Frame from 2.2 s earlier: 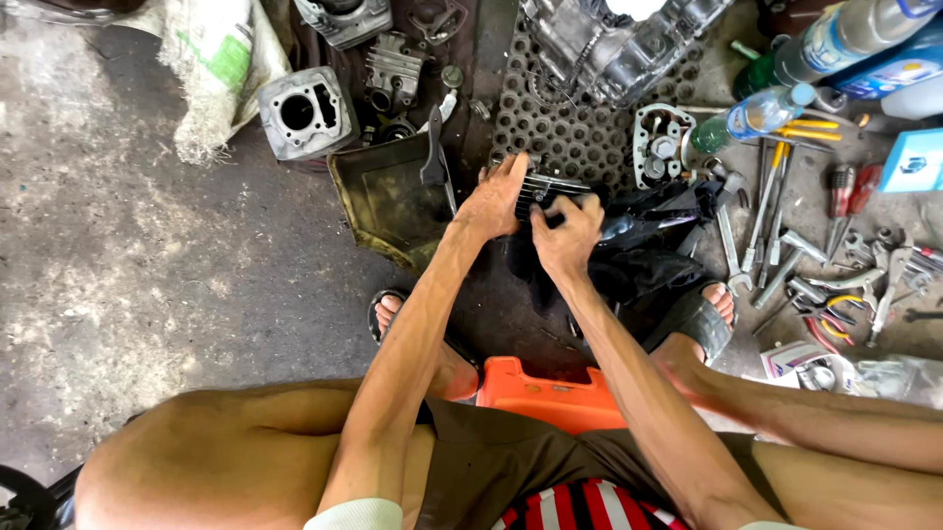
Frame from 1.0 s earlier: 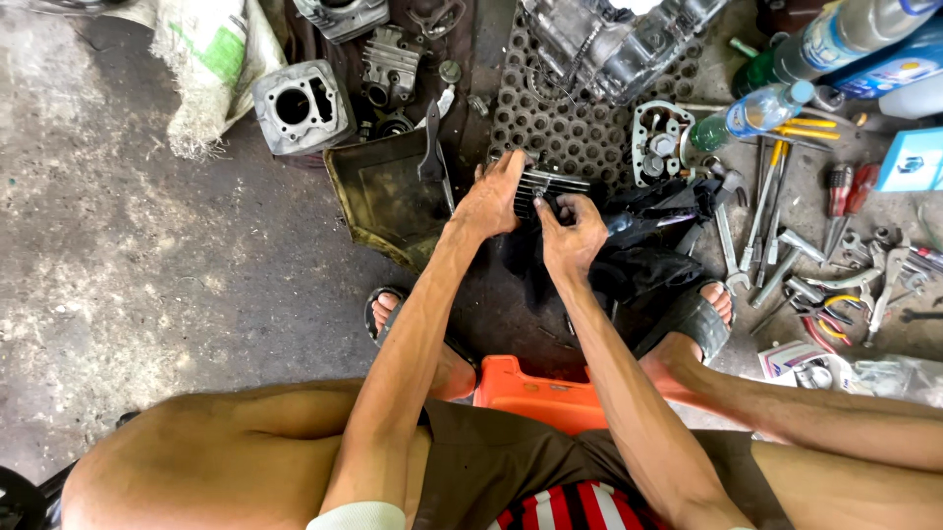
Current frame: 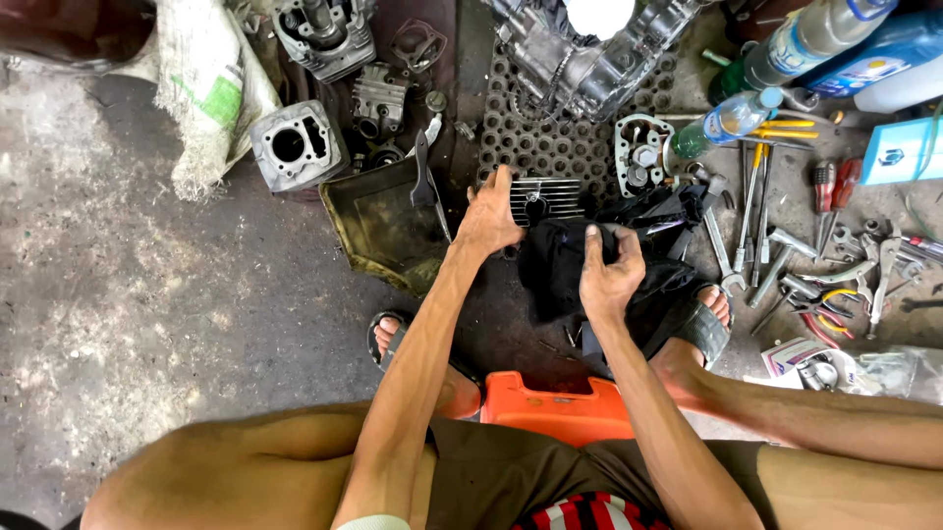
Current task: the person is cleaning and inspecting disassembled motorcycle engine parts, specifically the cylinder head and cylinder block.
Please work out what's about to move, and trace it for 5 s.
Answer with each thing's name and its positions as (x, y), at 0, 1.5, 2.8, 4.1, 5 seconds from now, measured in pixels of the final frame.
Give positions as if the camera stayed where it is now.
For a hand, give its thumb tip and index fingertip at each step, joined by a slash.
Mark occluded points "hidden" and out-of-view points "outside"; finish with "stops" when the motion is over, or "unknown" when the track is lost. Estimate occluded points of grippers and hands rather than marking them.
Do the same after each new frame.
finned metal cylinder head: (533, 203) (571, 191) stops
black cloth rag: (560, 268) (589, 272) (593, 281) (587, 265) (591, 276)
left hand: (515, 229)/(511, 182) (572, 231)/(543, 187) (571, 242)/(545, 193) (566, 237)/(541, 189) (566, 237)/(536, 189)
right hand: (596, 227)/(604, 231) (588, 234)/(577, 198) (587, 237)/(582, 227) (586, 221)/(589, 197) (581, 231)/(571, 221)

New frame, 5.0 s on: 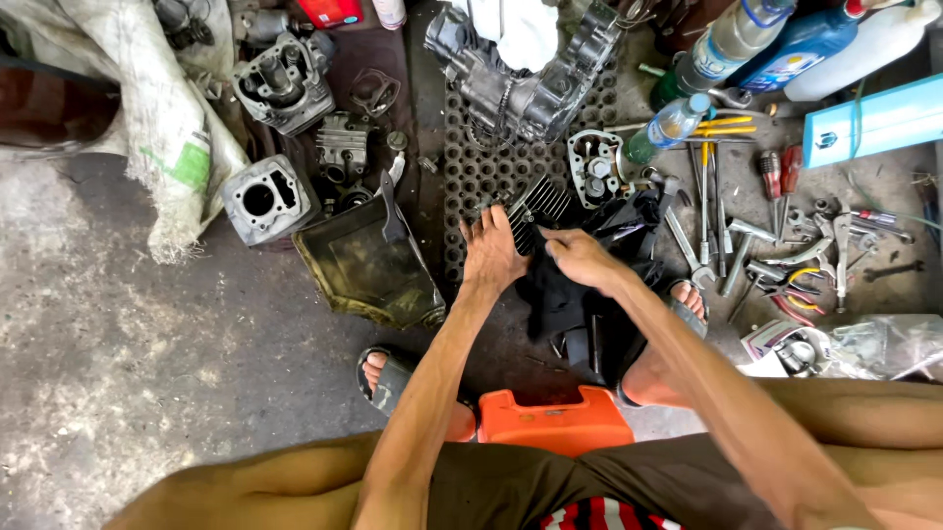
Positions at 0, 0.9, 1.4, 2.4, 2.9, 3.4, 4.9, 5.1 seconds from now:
black cloth rag: (560, 287) (579, 284) (605, 283) (545, 282) (551, 280) (553, 283) (571, 282) (572, 284)
left hand: (533, 252)/(499, 211) (531, 249)/(498, 212) (535, 260)/(506, 220) (506, 254)/(499, 218) (508, 247)/(497, 214) (517, 261)/(504, 220) (526, 258)/(501, 216) (526, 257)/(501, 217)
right hand: (544, 246)/(535, 237) (587, 249)/(586, 241) (665, 232)/(661, 234) (531, 252)/(534, 229) (533, 253)/(535, 220) (536, 251)/(534, 230) (612, 235)/(618, 231) (618, 238)/(620, 248)

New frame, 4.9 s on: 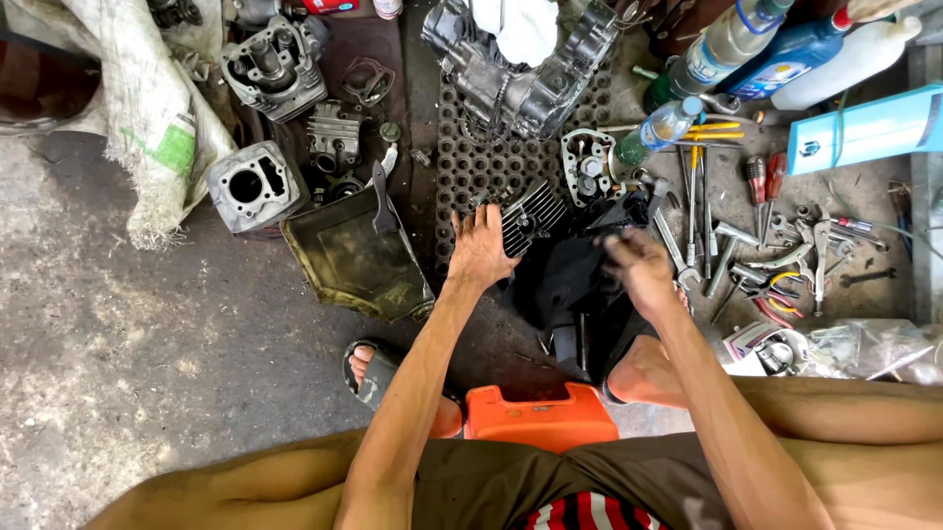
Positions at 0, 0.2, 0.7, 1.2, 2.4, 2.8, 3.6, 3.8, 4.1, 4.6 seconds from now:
black cloth rag: (563, 280) (563, 282) (594, 306) (591, 303) (556, 277) (558, 275) (553, 274) (550, 276) (550, 281) (556, 276)
right hand: (604, 234)/(610, 230) (610, 238)/(612, 248) (610, 295)/(634, 295) (629, 260)/(640, 279) (557, 268)/(562, 261) (527, 244)/(542, 244) (518, 254)/(532, 250) (539, 261)/(551, 256) (519, 254)/(527, 252) (536, 258)/(560, 258)

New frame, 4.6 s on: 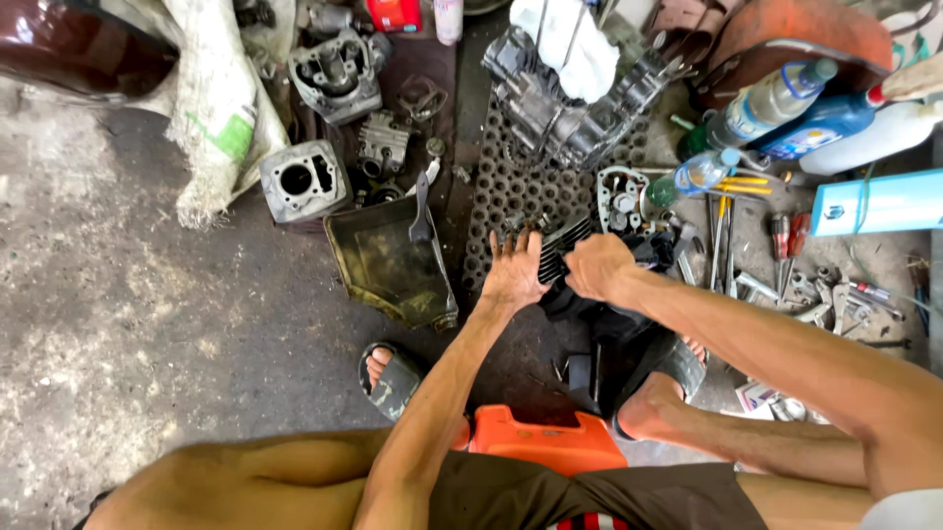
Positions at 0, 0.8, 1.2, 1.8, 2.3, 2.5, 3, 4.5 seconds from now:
right hand: (567, 280)/(590, 284) (583, 272)/(566, 254) (586, 275)/(578, 265) (568, 276)/(570, 269) (562, 274)/(559, 270) (559, 270)/(561, 260) (547, 279)/(552, 266) (575, 302)/(576, 285)

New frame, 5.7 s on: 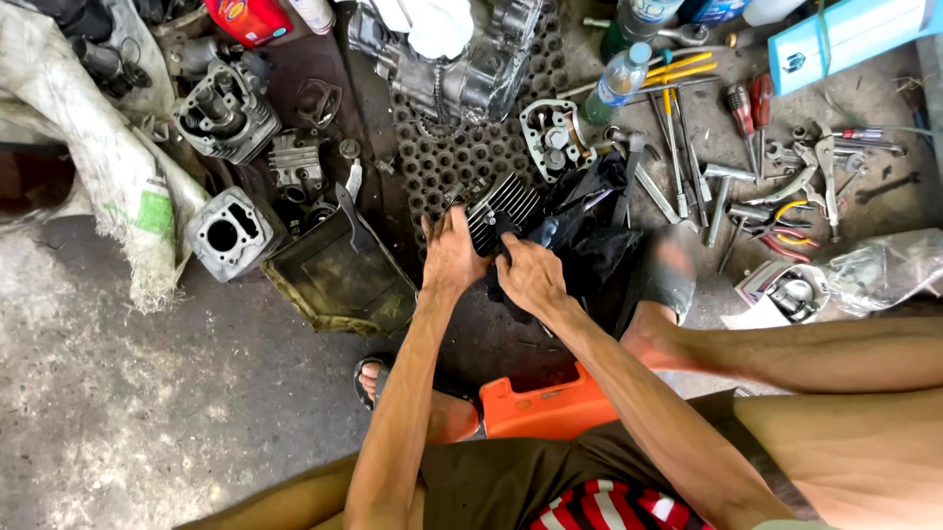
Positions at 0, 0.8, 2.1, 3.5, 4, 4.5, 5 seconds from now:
finned metal cylinder head: (495, 212) (498, 215) (494, 218) (462, 224) (451, 196) (423, 203) (412, 191)
small dark piece of sandpaper: hidden hidden hidden hidden (482, 202) (439, 216) (427, 192)
left hand: (496, 256)/(463, 212) (499, 255)/(465, 214) (495, 261)/(463, 214) (459, 229)/(408, 217) (458, 214)/(424, 213) (374, 212)/(382, 241) (369, 191)/(381, 228)
right hand: (503, 258)/(502, 241) (513, 270)/(513, 245) (497, 250)/(500, 223) (575, 255)/(585, 223) (473, 222)/(479, 209) (435, 240)/(444, 240) (418, 204)/(434, 211)

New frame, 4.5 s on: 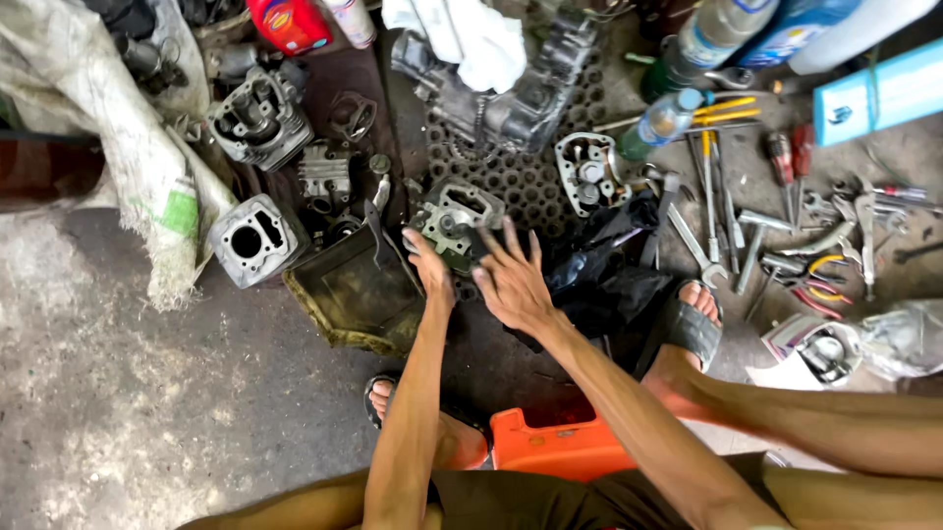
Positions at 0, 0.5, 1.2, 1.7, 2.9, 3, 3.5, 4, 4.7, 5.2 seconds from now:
finned metal cylinder head: (458, 224) (451, 214) (444, 220) (436, 217) (446, 231) (446, 227) (466, 236) (603, 315) (862, 525) hidden
small dark piece of sandpaper: (477, 243) (466, 216) (432, 230) (430, 216) (454, 229) (449, 228) hidden hidden hidden hidden
left hand: (409, 231)/(412, 258) (409, 212)/(414, 247) (398, 215)/(419, 244) (401, 217)/(414, 243) (405, 226)/(410, 254) (402, 219)/(406, 244) (464, 239)/(413, 247) (574, 501)/(449, 299) outside/(604, 472) outside/(340, 449)
right hand: (472, 268)/(479, 266) (457, 228)/(470, 234) (434, 244)/(445, 264) (415, 213)/(431, 214) (448, 239)/(461, 251) (445, 245)/(456, 256) (542, 210)/(545, 220) outside/(710, 166) outside unknown

